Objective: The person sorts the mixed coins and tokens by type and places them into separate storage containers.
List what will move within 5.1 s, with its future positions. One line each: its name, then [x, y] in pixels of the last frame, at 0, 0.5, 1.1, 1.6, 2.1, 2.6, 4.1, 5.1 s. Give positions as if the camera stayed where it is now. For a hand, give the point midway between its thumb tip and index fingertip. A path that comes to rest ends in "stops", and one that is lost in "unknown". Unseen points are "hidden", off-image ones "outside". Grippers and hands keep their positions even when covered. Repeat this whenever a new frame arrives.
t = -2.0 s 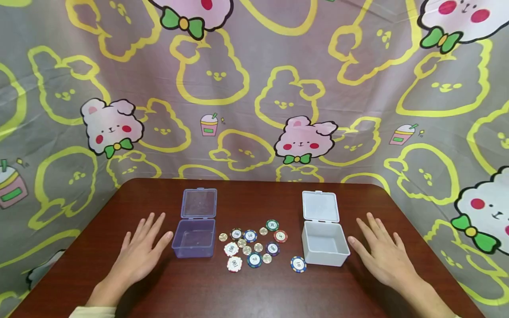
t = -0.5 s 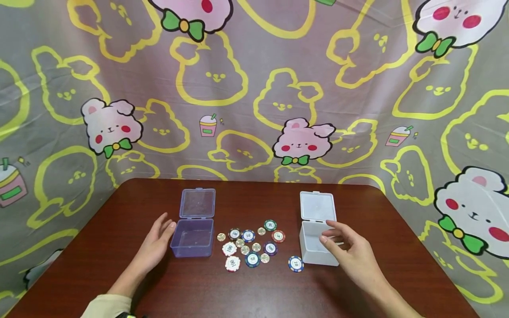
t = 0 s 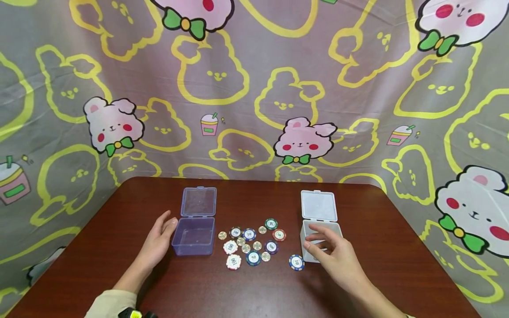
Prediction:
right hand: [306, 236] [293, 241] [276, 250] [268, 250] [264, 255] [262, 257] [265, 262] [265, 264]

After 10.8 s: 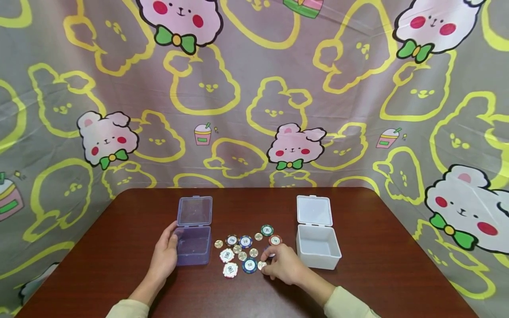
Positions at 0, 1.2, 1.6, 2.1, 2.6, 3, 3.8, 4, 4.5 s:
gold coin: [262, 266] [261, 265] [261, 266] [262, 266] [255, 260] [242, 256] [226, 248] [216, 245] [199, 243]
right hand: [262, 269] [264, 266] [262, 266] [260, 265] [252, 260] [241, 256] [222, 246] [218, 245] [200, 243]

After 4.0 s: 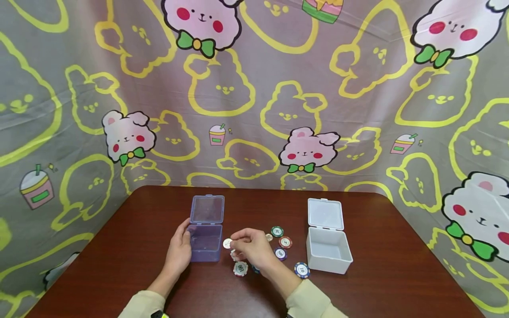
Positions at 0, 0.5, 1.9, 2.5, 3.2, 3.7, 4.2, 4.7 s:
gold coin: [227, 244] [211, 240] [208, 253] stops
right hand: [230, 243] [212, 240] [241, 248] [261, 252] [262, 253] [262, 254] [264, 257] [265, 257]

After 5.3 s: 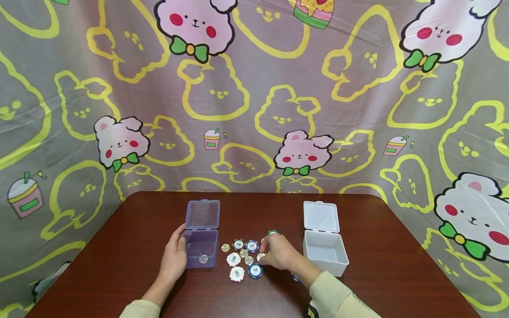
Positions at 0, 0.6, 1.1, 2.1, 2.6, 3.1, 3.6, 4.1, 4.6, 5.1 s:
gold coin: [261, 257] [260, 257] [261, 259] [241, 250] [223, 243] [212, 242] [203, 244] [208, 253] stops
right hand: [261, 261] [260, 259] [260, 259] [239, 248] [225, 243] [214, 242] [206, 243] [208, 242] [221, 247] [250, 245]

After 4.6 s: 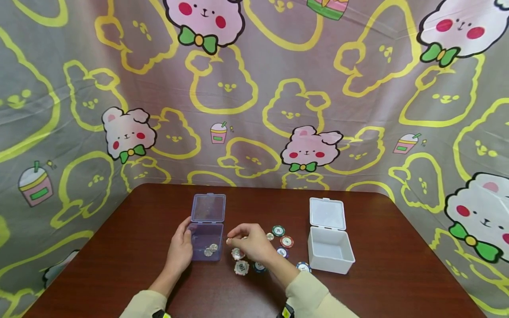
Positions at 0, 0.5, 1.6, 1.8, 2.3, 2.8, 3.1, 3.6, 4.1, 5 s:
right hand: [227, 242] [256, 241] [269, 239] [268, 239] stops

